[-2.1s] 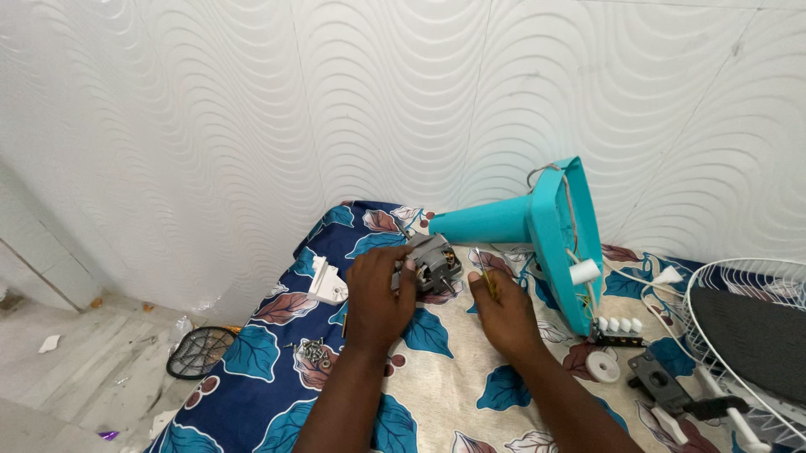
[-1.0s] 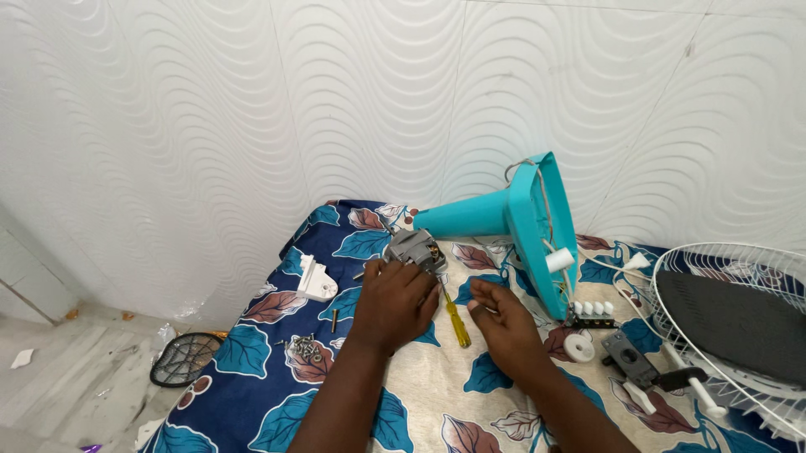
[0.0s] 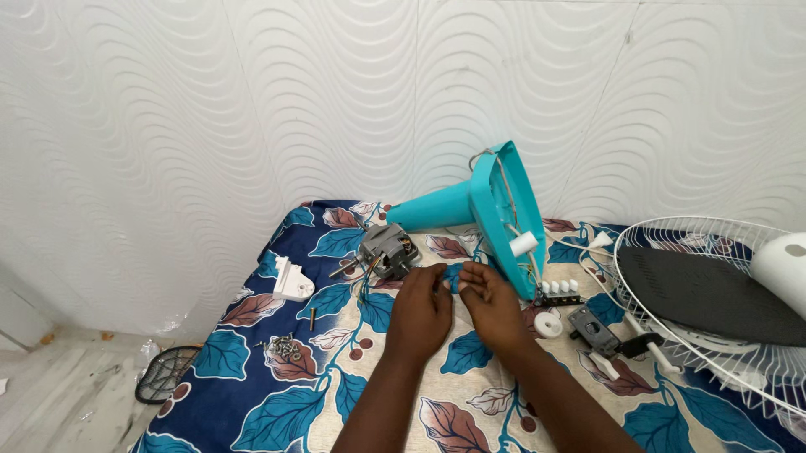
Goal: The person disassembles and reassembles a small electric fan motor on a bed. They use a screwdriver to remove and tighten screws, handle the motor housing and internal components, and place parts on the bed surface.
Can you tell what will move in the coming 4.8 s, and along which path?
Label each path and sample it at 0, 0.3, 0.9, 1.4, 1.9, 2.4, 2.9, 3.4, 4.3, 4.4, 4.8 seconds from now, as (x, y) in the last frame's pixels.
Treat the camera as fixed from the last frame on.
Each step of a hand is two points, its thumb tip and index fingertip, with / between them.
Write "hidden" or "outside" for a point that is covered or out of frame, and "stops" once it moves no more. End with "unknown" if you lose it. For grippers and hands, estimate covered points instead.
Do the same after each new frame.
black plastic gearbox housing: (593, 331) (593, 331) (593, 331) (593, 331) (582, 320) (582, 320) (551, 313) (505, 317) (434, 271) (430, 271) (426, 272)
left hand: (446, 284)/(444, 268) (444, 282)/(443, 265) (489, 286)/(488, 276) (500, 297)/(499, 288) (523, 312)/(521, 302) (536, 322)/(531, 316) (540, 316)/(536, 311) (492, 312)/(490, 313) (422, 278)/(422, 273) (418, 278)/(417, 271) (413, 279)/(409, 273)
right hand: (460, 285)/(462, 265) (492, 305)/(490, 292) (509, 307)/(506, 294) (517, 311)/(519, 301) (595, 319)/(605, 304) (576, 326)/(591, 310) (556, 321)/(568, 303) (514, 351)/(525, 305) (442, 301)/(442, 259) (432, 294)/(431, 253) (426, 297)/(430, 260)

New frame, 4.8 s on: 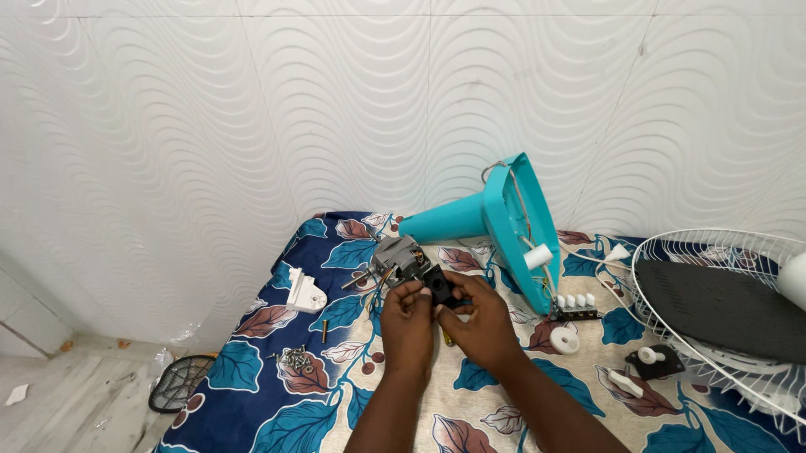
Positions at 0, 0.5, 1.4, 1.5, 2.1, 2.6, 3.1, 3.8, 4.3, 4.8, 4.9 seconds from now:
black plastic gearbox housing: (438, 286) (438, 288) (439, 290) (439, 289) (436, 294) (423, 294) (421, 293) (418, 285) stops
left hand: (425, 293)/(421, 286) (419, 295)/(426, 297) (390, 287)/(389, 280) (377, 288)/(379, 276) (367, 298)/(355, 282) (348, 286)/(336, 273) (377, 279)/(368, 268) (397, 286)/(395, 275) (392, 290)/(388, 281) (406, 291)/(396, 278) (405, 292)/(396, 279)
right hand: (438, 311)/(442, 273) (440, 313)/(443, 277) (431, 303)/(438, 283) (433, 300)/(439, 285) (436, 304)/(438, 288) (443, 306)/(441, 279) (436, 313)/(439, 283) (437, 308)/(437, 281) (428, 308)/(433, 286) (432, 302)/(430, 294) (435, 307)/(435, 296)

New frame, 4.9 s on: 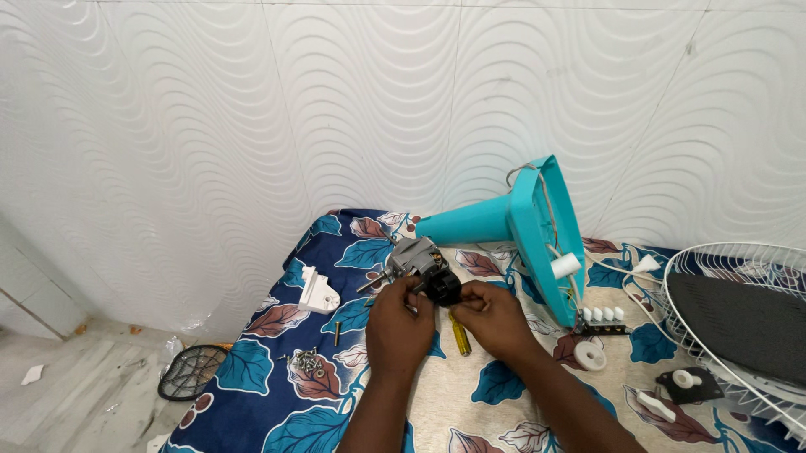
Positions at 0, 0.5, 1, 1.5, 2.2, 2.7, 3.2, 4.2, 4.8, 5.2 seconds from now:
left hand: (426, 295)/(416, 281) (424, 294)/(414, 280) (425, 293)/(416, 281) (424, 290)/(414, 279) (423, 292)/(415, 286) (423, 289)/(416, 287) (423, 292)/(417, 285) (387, 321)/(383, 308) (296, 323)/(295, 312) (298, 326)/(306, 317)
right hand: (455, 311)/(455, 300) (448, 307)/(449, 294) (452, 299)/(452, 297) stops

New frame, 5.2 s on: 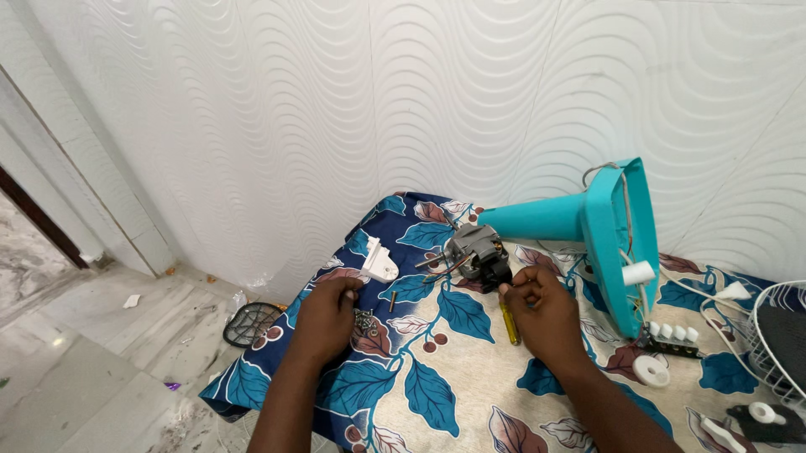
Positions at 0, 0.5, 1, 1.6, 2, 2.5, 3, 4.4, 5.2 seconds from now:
left hand: (350, 292)/(358, 286) (361, 310)/(359, 307) (369, 308)/(362, 309) (358, 311)/(356, 305) (357, 305)/(353, 308) (358, 312)/(357, 306) (361, 295)/(364, 290) (485, 291)/(477, 274) (486, 293)/(481, 276)
right hand: (502, 288)/(515, 284) (500, 290)/(514, 285) (501, 293)/(512, 285) (498, 294)/(508, 285) (497, 295)/(505, 287) (497, 295)/(505, 288) (497, 295)/(505, 287) (491, 297)/(494, 292) (495, 296)/(508, 291)

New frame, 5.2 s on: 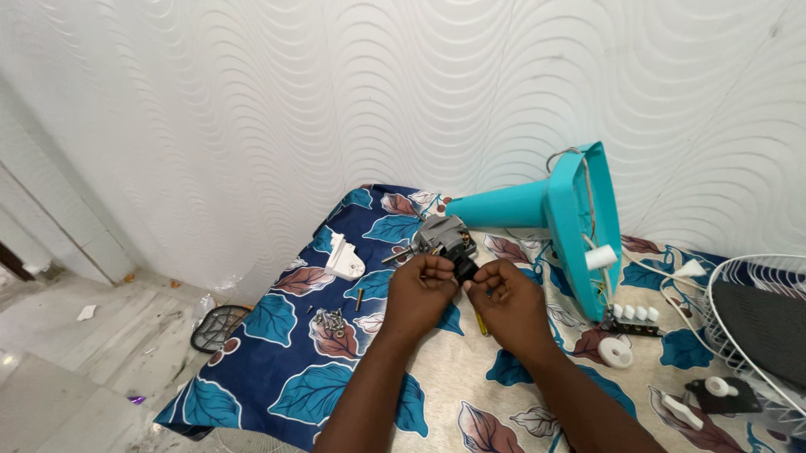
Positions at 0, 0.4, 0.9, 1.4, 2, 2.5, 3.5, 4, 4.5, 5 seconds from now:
yellow-handled screwdriver: (481, 322) (481, 322) (471, 297) (479, 301) (488, 288) (489, 280) stops
left hand: (455, 284)/(450, 268) (454, 281)/(444, 264) (451, 274)/(443, 260) (451, 273)/(444, 258) (450, 271)/(444, 257) (451, 273)/(441, 253) (450, 273)/(441, 254) (450, 275)/(443, 255) (452, 270)/(448, 259) (451, 267)/(451, 255)
right hand: (464, 287)/(476, 281) (466, 288)/(479, 285) (462, 310)/(479, 294) (475, 315)/(481, 297) (467, 296)/(488, 293) (470, 281)/(481, 271) (466, 280)/(473, 267) (471, 275)/(484, 269) stops

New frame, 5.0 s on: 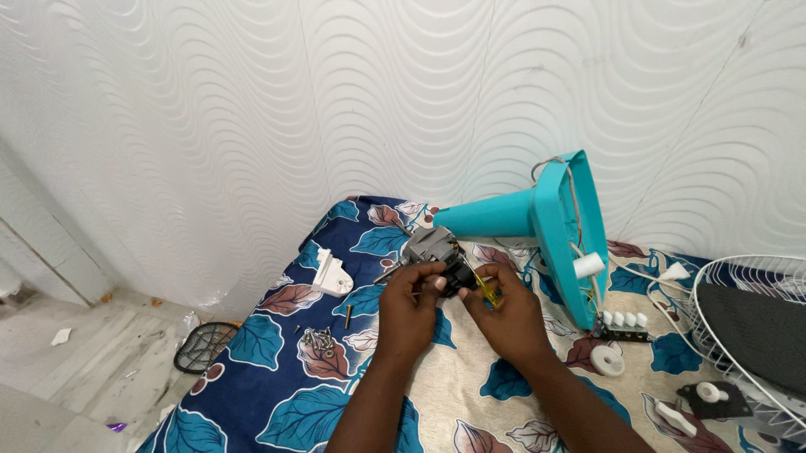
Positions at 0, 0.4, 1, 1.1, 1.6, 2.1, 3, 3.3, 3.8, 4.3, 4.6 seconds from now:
left hand: (443, 280)/(443, 267) (436, 272)/(435, 262) (434, 270)/(431, 261) (435, 271)/(432, 261) (442, 274)/(441, 262) (451, 284)/(453, 277) (451, 284)/(436, 274) (446, 280)/(435, 276) (441, 273)/(432, 276) (442, 279)/(436, 276) (463, 298)/(435, 272)
right hand: (462, 292)/(477, 274) (466, 285)/(476, 278) (463, 299)/(466, 287) (465, 302)/(467, 290) (462, 299)/(469, 294) (461, 298)/(468, 279) (465, 293)/(470, 285) (465, 289)/(472, 283) (464, 287)/(468, 281) stops

